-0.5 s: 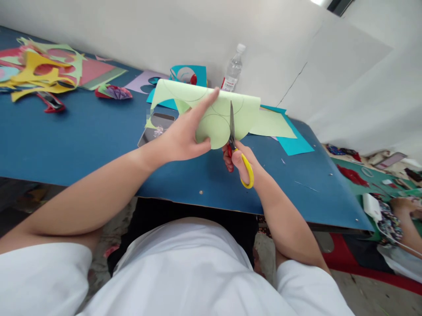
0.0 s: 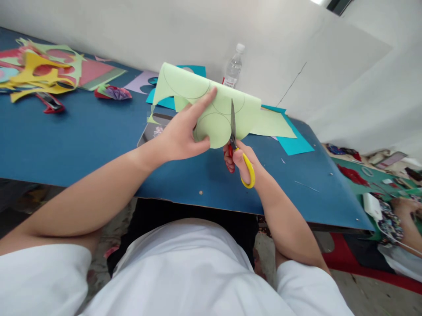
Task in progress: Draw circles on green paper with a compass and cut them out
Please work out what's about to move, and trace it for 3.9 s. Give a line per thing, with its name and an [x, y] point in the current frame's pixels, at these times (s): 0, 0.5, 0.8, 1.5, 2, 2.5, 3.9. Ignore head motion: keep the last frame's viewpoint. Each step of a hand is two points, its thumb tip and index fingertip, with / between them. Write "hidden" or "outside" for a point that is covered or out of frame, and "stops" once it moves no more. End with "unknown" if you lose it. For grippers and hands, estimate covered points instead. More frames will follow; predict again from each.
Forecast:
left hand: [211, 143]/[220, 90] [207, 142]/[221, 91] [209, 138]/[219, 89] [206, 141]/[220, 93] [203, 140]/[220, 94] [198, 140]/[216, 95] [206, 147]/[222, 103]

